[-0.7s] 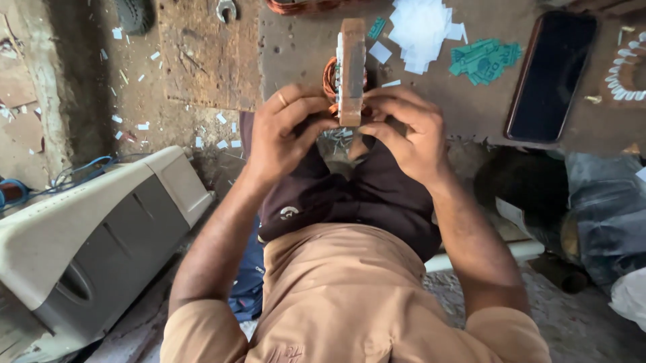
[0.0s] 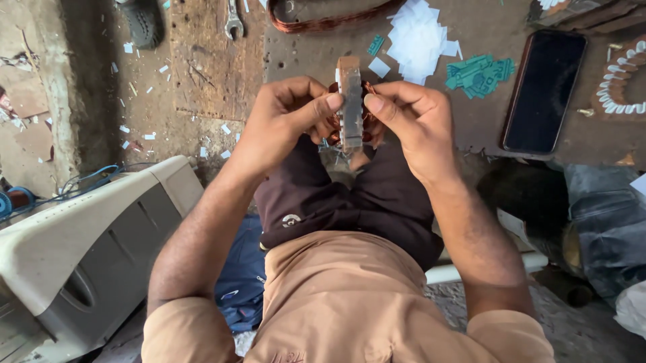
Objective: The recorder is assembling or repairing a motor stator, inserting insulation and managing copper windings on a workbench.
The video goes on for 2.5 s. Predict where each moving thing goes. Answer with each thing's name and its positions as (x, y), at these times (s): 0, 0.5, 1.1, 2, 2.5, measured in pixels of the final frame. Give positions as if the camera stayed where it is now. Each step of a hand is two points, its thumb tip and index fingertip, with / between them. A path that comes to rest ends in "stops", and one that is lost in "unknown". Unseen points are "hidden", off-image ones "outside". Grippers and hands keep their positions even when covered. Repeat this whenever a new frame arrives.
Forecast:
left hand: (335, 101)/(334, 111) (334, 113)/(332, 112) (326, 89)/(329, 110) (332, 101)/(331, 110) (325, 83)/(333, 104)
right hand: (374, 101)/(364, 97) (372, 101)/(364, 96) (382, 102)/(372, 93) (369, 113)/(376, 84) (372, 104)/(377, 86)

